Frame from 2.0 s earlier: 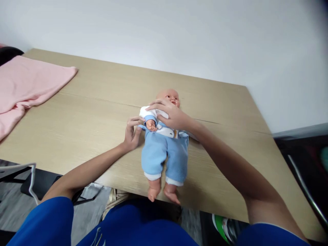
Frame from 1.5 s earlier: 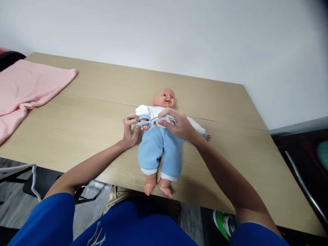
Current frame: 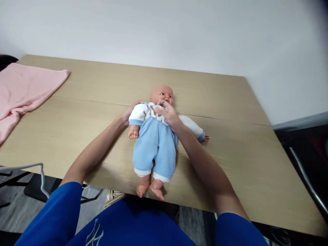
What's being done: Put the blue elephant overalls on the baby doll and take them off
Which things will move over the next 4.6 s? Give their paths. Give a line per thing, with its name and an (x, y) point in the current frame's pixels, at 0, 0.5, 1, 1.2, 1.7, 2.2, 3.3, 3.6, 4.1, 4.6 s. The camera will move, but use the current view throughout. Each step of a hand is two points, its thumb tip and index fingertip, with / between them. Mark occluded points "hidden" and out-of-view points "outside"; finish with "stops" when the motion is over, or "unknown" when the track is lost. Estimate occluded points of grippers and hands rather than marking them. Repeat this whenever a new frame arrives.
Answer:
right hand: (153, 108)/(158, 107) (159, 108)/(166, 107) (158, 108)/(166, 107) (155, 110)/(161, 109) (170, 119)/(174, 114) (193, 136)/(202, 125) (185, 122)/(180, 125) (187, 117)/(183, 123) (182, 113)/(180, 118) (175, 112)/(175, 113)

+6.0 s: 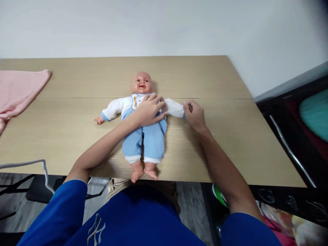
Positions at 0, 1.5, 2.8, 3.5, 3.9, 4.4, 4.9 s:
left hand: (166, 112)/(164, 109) (125, 115)/(124, 116) (121, 118)/(119, 117) (134, 179)/(130, 160) (140, 184)/(133, 164) (152, 172)/(151, 158) (159, 143)/(155, 129)
right hand: (184, 104)/(182, 107) (162, 116)/(168, 111) (143, 166)/(139, 158) (144, 165)/(139, 160) (158, 178)/(169, 156) (156, 172)/(160, 161) (182, 139)/(189, 123)

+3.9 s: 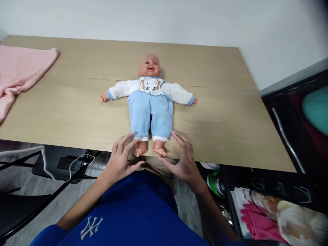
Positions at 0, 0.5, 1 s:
left hand: (143, 158)/(139, 137) (154, 149)/(155, 136) (164, 120)/(162, 108)
right hand: (159, 155)/(173, 133) (157, 151)/(162, 140) (185, 122)/(193, 108)

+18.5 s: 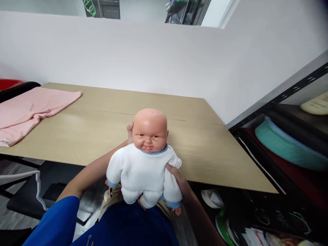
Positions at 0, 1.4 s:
baby doll in white top: (145, 174) (148, 134)
left hand: (129, 121)/(163, 123) (144, 100)/(153, 104)
right hand: (165, 163)/(159, 155) (167, 129)/(168, 123)

